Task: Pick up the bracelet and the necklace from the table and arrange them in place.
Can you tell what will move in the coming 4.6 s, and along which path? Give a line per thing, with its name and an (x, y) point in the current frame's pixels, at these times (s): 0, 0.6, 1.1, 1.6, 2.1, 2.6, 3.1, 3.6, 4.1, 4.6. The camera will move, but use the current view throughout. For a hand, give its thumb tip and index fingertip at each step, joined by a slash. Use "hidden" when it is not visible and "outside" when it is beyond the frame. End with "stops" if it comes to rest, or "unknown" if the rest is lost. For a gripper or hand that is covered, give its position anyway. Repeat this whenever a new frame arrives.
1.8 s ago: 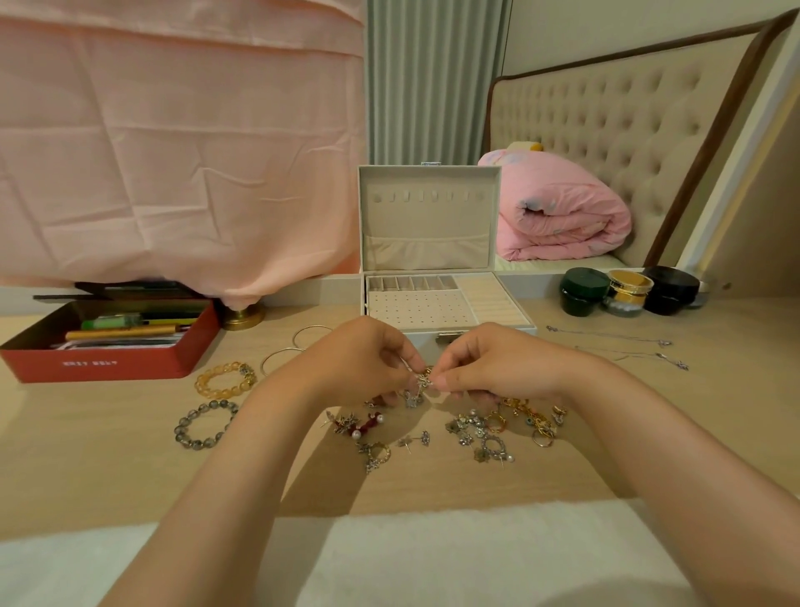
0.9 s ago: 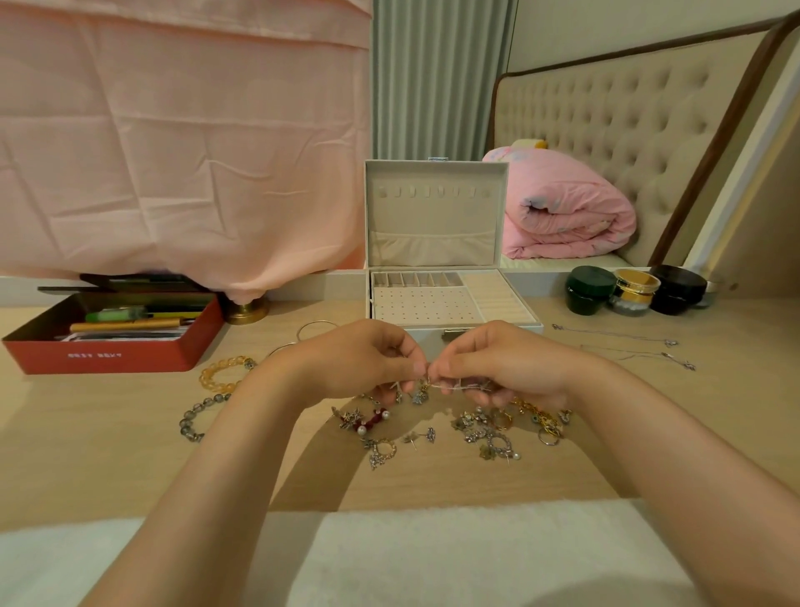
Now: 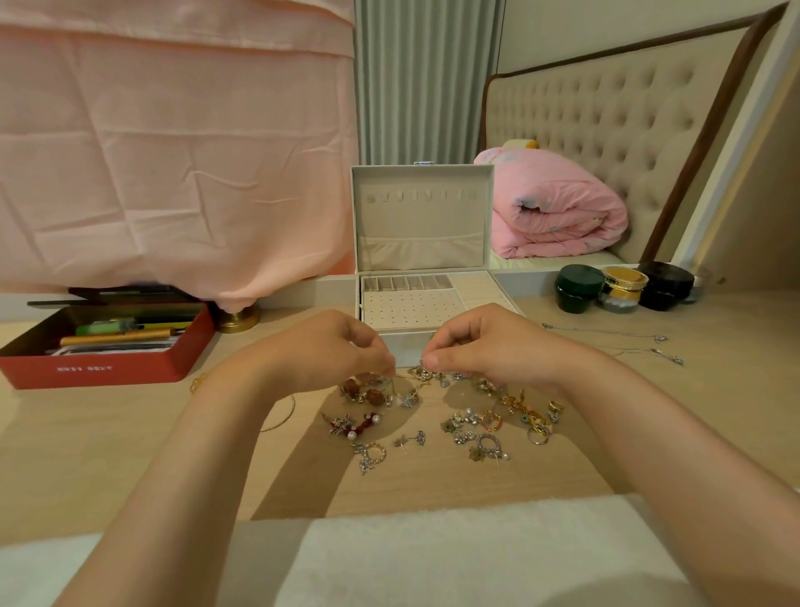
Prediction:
fine pale necklace with small bright pendant: (415, 368) (477, 352) (459, 321) (608, 336) (641, 370) (624, 379) (622, 375) (688, 378) stops
left hand: (398, 357)/(397, 372) (380, 283)/(369, 305) (415, 242)/(421, 263) (560, 335)/(557, 350) (594, 341)/(600, 355) (589, 373)/(591, 374) (599, 359)/(570, 364) (643, 396)/(600, 369) (528, 366)/(539, 361) (443, 413)/(443, 413)
right hand: (426, 361)/(424, 361) (453, 329)/(455, 346) (492, 348)/(483, 367) (663, 329)/(657, 347) (704, 372)/(703, 382) (680, 380)/(650, 371) (663, 364)/(651, 349) (644, 400)/(640, 363) (582, 361)/(563, 360) (492, 406)/(477, 400)

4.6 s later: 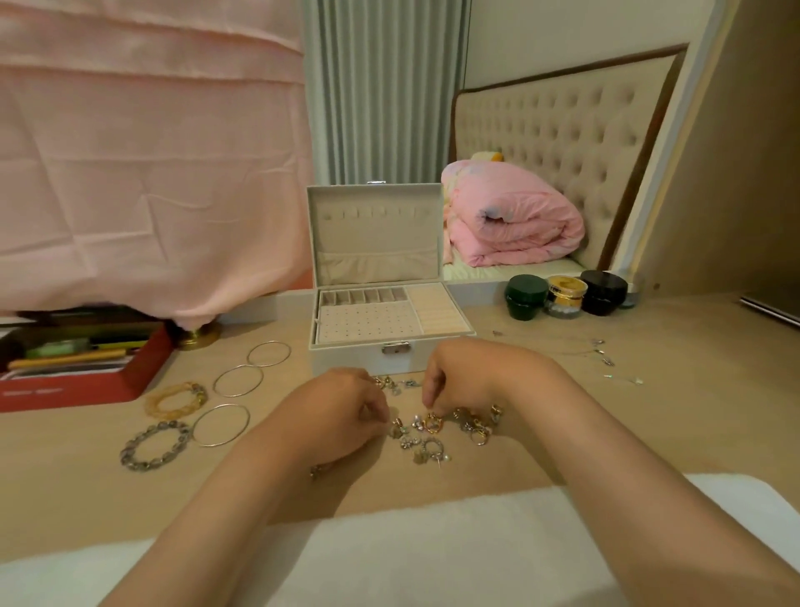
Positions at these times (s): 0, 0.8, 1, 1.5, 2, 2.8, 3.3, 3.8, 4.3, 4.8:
silver necklace with small dark pendant: hidden (418, 391) (412, 390) (405, 402) (421, 368) (431, 378) (564, 374) (589, 396) stops
chunky gold ring: (432, 422) (402, 388) (393, 382) (382, 408) (382, 431) (390, 443) stops
left hand: (389, 421)/(390, 420) (397, 386)/(400, 384) (389, 376)/(392, 378) (373, 414)/(380, 404) (381, 414)/(385, 417) (388, 355)/(388, 378) (492, 356)/(507, 375) (519, 372)/(540, 381) (497, 385)/(522, 392) (516, 361)/(524, 372)
right hand: (434, 412)/(422, 407) (415, 393)/(408, 385) (405, 407)/(399, 382) (418, 377)/(401, 388) (415, 340)/(403, 345) (463, 372)/(459, 377) (607, 369)/(612, 383) (666, 405)/(649, 393) (644, 405)/(633, 393) (633, 368)/(633, 382)

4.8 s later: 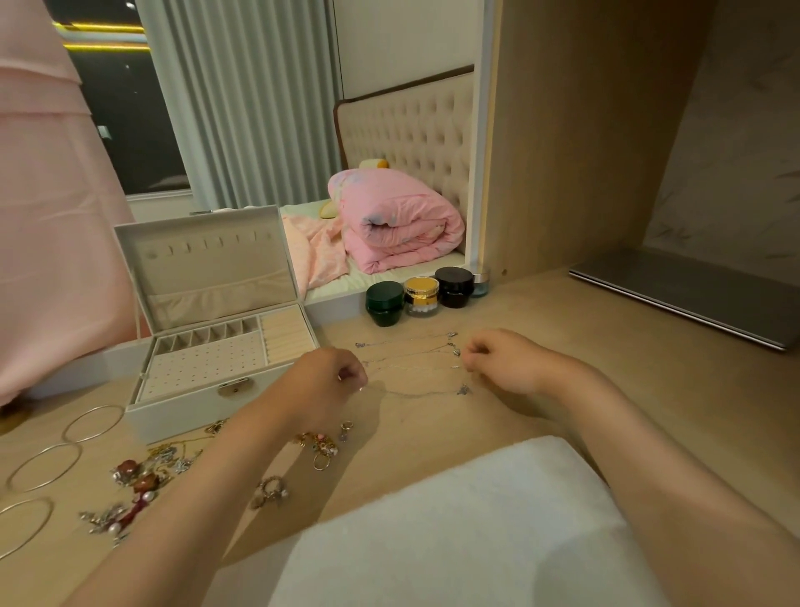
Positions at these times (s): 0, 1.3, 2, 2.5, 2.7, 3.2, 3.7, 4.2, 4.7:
long silver necklace with pendant: hidden (186, 583) (235, 496) (206, 484) (202, 475) (337, 387) (435, 387) (358, 413) (358, 413)
left hand: (356, 374)/(365, 383) (180, 586)/(174, 568) (306, 464)/(311, 479) (251, 456)/(255, 483) (250, 453)/(251, 480) (298, 378)/(308, 396) (372, 392)/(377, 398) (310, 407)/(318, 408) (274, 469)/(281, 459)
right hand: (464, 357)/(465, 370) (321, 502)/(332, 484) (324, 422)/(325, 417) (338, 377)/(324, 373) (345, 361)/(332, 361) (430, 333)/(420, 329) (492, 376)/(485, 374) (369, 361)/(358, 362) (308, 467)/(298, 460)

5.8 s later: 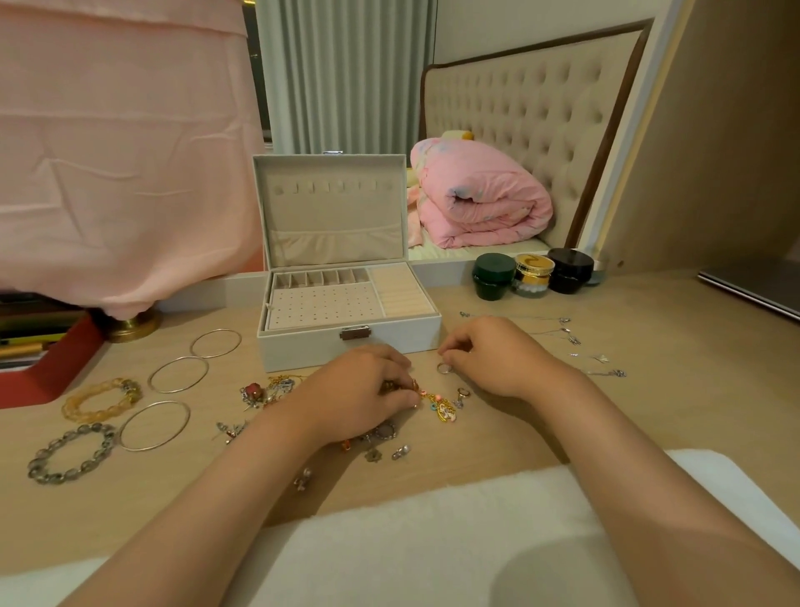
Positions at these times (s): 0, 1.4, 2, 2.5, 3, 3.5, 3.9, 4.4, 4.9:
gold necklace with colorful charms: (438, 404) (438, 404) (438, 404) (438, 404) (438, 404) (438, 404) (438, 404) (407, 416) (396, 390)
textured silver ring: (385, 431) (385, 431) (385, 431) (384, 435) (428, 355) hidden hidden hidden hidden
left hand: (420, 393)/(417, 385) (408, 391)/(418, 384) (381, 386)/(401, 381) (331, 385)/(348, 388) (365, 364)/(380, 357) (329, 367)/(345, 356) (314, 382)/(334, 375) (355, 387)/(368, 369) (366, 362)/(369, 365)
right hand: (444, 353)/(434, 351) (465, 370)/(455, 364) (439, 409)/(426, 406) (371, 442)/(371, 434) (421, 354)/(423, 354) (376, 379)/(364, 377) (374, 400)/(362, 387) (380, 377)/(381, 387) (383, 328)/(376, 334)

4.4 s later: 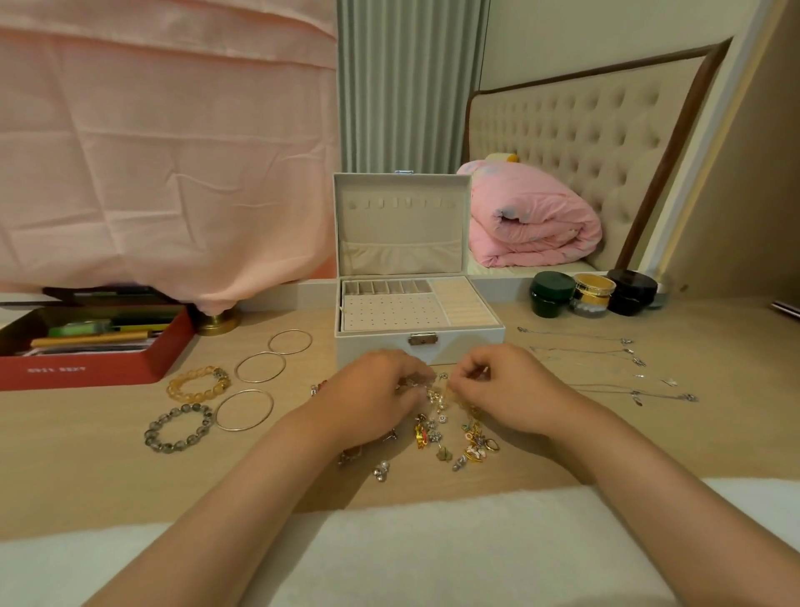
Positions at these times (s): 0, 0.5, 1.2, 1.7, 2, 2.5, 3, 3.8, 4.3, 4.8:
gold necklace with colorful charms: (471, 422) (468, 393) (435, 347) (405, 340) (430, 310) (548, 331) (586, 436) (576, 406) (654, 413) (654, 413)
left hand: (426, 388)/(436, 373) (443, 364)/(445, 367) (390, 280)/(391, 287) (364, 243)/(370, 246) (399, 210)/(410, 210) (487, 294)/(497, 306) (552, 412)/(551, 418) (556, 393)/(569, 398) (416, 388)/(428, 387) (423, 439)/(419, 429)
right hand: (449, 381)/(450, 390) (459, 333)/(451, 338) (440, 372)/(428, 374) (449, 337)/(446, 360) (452, 383)/(442, 396) (618, 344)/(602, 359) (688, 435)/(677, 424) (669, 409)/(653, 404) (463, 401)/(450, 395) (426, 424)/(423, 434)

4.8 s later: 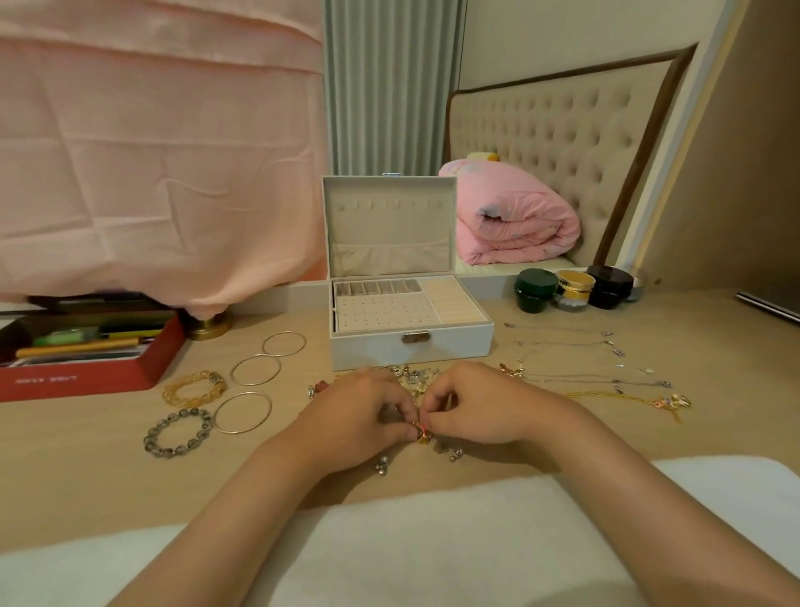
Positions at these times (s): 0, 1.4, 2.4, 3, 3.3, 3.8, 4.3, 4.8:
thin gold necklace with small pendant: hidden (401, 380) (401, 380) (401, 380) (401, 380) (401, 380) (324, 366) (346, 309)
chunky gold ring: (422, 433) (474, 370) hidden hidden hidden hidden hidden hidden
left hand: (421, 434)/(416, 424) (401, 365)/(416, 365) (391, 404)/(405, 407) (321, 365)/(339, 367) (327, 391)/(343, 382) (291, 396)/(326, 389) (316, 359)/(333, 359) (365, 341)/(381, 346)
right hand: (423, 419)/(420, 429) (445, 374)/(438, 369) (439, 400)/(431, 390) (423, 379)/(420, 371) (416, 379)/(397, 379) (400, 367)/(381, 375) (375, 382)/(378, 389) (385, 287)/(378, 298)

